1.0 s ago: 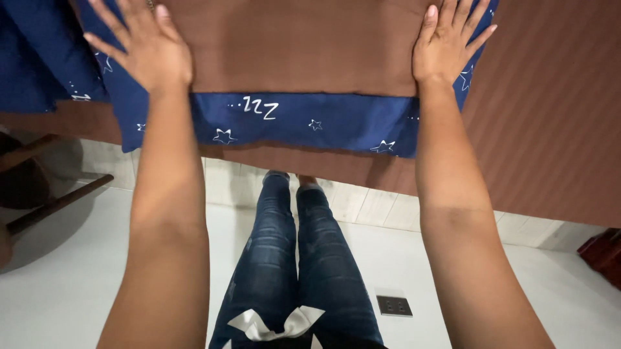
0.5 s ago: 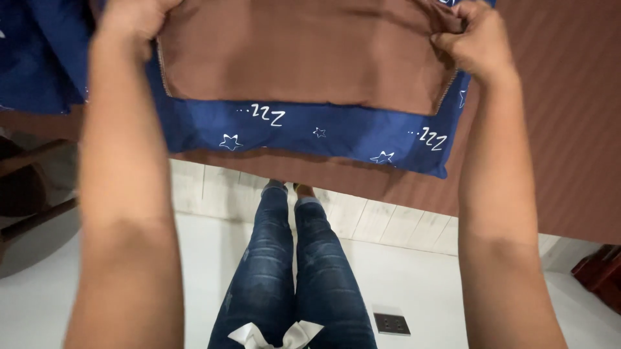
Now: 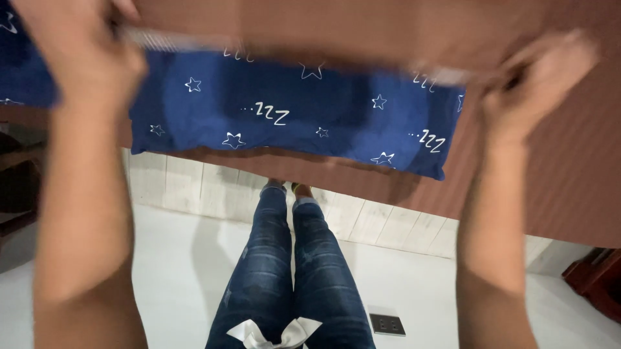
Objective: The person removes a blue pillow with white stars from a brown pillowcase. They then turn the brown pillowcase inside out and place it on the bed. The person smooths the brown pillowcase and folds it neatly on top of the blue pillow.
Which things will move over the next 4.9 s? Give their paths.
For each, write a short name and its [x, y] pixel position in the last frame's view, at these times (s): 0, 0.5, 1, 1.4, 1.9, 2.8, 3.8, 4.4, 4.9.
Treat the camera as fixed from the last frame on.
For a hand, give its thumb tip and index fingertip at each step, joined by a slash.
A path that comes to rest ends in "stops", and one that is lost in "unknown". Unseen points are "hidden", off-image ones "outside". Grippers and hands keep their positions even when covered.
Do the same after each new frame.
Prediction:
brown pillowcase: [315, 27] [311, 60] stops
right hand: [514, 68]/[530, 46] [424, 79]/[430, 61] [397, 51]/[426, 21] [248, 62]/[255, 19] [364, 58]/[387, 20] [425, 57]/[447, 32] [400, 92]/[420, 68] [281, 63]/[296, 28] [417, 61]/[445, 39]

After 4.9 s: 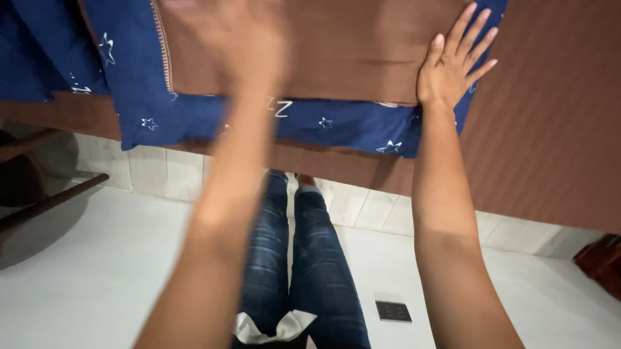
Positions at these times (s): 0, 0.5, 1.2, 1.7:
brown pillowcase: [312, 44] [312, 44] [320, 28] [412, 54]
left hand: [283, 12]/outside [343, 29]/[337, 2] [186, 23]/outside [474, 82]/[475, 12]
right hand: [438, 37]/[471, 10] [443, 35]/[475, 9] [313, 36]/outside [332, 120]/[336, 106]

